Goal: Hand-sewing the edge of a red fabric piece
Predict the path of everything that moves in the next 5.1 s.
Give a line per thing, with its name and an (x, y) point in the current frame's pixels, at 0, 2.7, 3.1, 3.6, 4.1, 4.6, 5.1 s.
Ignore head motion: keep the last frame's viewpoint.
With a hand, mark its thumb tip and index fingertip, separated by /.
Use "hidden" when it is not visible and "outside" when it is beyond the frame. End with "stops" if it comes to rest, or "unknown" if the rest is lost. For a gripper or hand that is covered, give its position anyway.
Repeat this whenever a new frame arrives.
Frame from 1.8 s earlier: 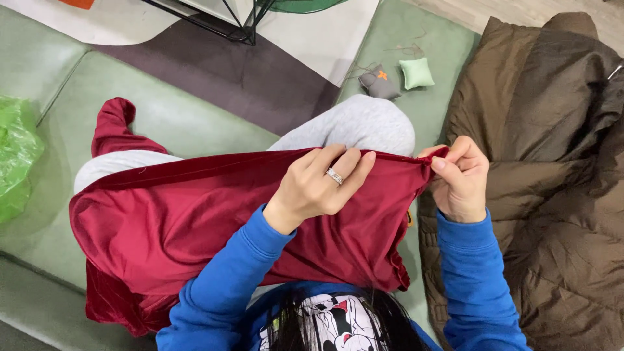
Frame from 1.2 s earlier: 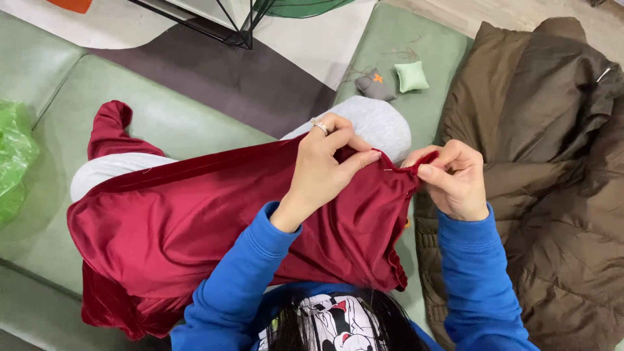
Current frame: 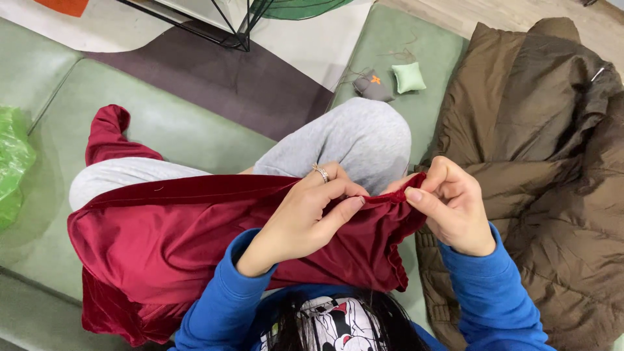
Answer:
red velvet fabric: (232, 226) (238, 224) (237, 238) (239, 228) (236, 226) (237, 223) (236, 221)
sewing needle with thread: (388, 196) hidden hidden (423, 166) (384, 167) (383, 166) (389, 166)
left hand: (359, 201)/(367, 200) (346, 179)/(342, 187) (392, 216)/(384, 226) (374, 168)/(367, 157) (350, 173)/(346, 161) (332, 170)/(344, 167) (351, 162)/(346, 158)

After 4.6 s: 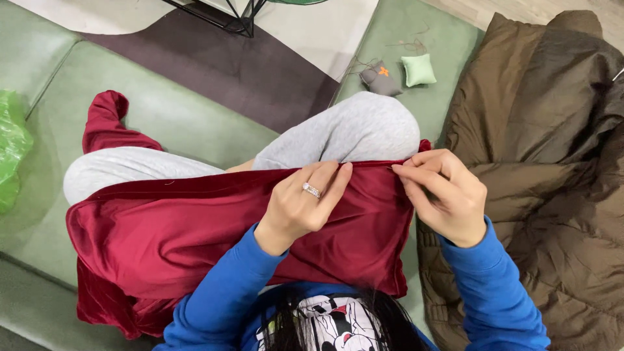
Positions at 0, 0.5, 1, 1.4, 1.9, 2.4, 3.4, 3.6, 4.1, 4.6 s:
red velvet fabric: (232, 222) (232, 219) (230, 220) (228, 218) (225, 220) (227, 231) (237, 208) (239, 206) (239, 206) (227, 223)
sewing needle with thread: (388, 167) (395, 167) (386, 169) (376, 169) (368, 174) (389, 166) (419, 153) (420, 152) (418, 150) hidden
left hand: (334, 170)/(347, 167) (355, 161)/(349, 156) (362, 176)/(355, 177) (349, 169)/(344, 169) (355, 172)/(357, 173) (386, 191)/(392, 181) (361, 150)/(374, 146) (357, 143)/(374, 139) (354, 139)/(363, 129) (368, 168)/(379, 154)
right hand: (403, 169)/(396, 170) (416, 167)/(409, 167) (405, 165)/(398, 167) (389, 164)/(386, 166) (377, 170)/(378, 171) (420, 202)/(429, 205) (440, 155)/(450, 162) (440, 153)/(450, 159) (439, 151)/(449, 157) (453, 163)/(466, 171)

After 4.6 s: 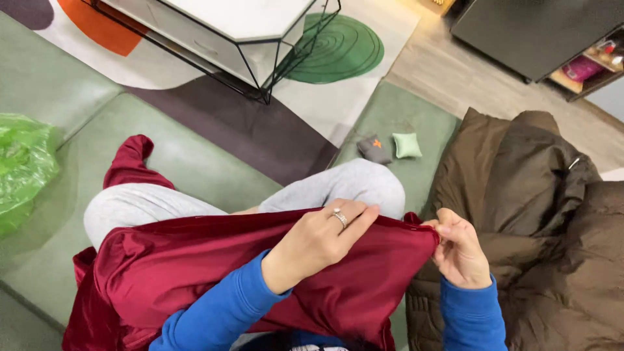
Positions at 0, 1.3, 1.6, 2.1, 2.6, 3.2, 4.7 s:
red velvet fabric: (234, 258) (241, 244) (243, 244) (246, 243) (245, 255) (240, 260) (241, 246)
sewing needle with thread: hidden (412, 205) (411, 206) (395, 219) (406, 218) (391, 237) hidden
left hand: (364, 217)/(373, 207) (367, 202)/(367, 199) (366, 197)/(368, 198) (383, 198)/(373, 190) (388, 225)/(384, 221) (368, 235)/(368, 236) (366, 202)/(369, 201)
right hand: (436, 224)/(448, 232) (433, 206)/(442, 216) (432, 206)/(439, 213) (424, 216)/(432, 224) (421, 221)/(431, 233) (410, 233)/(419, 242) (438, 214)/(445, 224)

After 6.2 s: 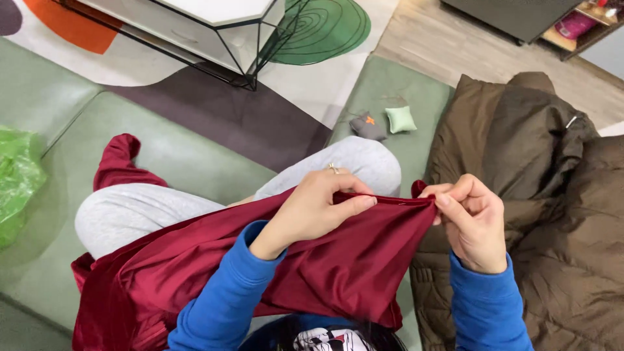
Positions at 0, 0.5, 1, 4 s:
red velvet fabric: (222, 249) (229, 247) (231, 251) (234, 263)
left hand: (371, 204)/(372, 200) (381, 217)/(386, 213) (368, 222)/(372, 216) (335, 190)/(333, 199)
right hand: (438, 195)/(448, 206) (411, 204)/(422, 218) (419, 208)/(424, 217) (570, 342)/(569, 346)

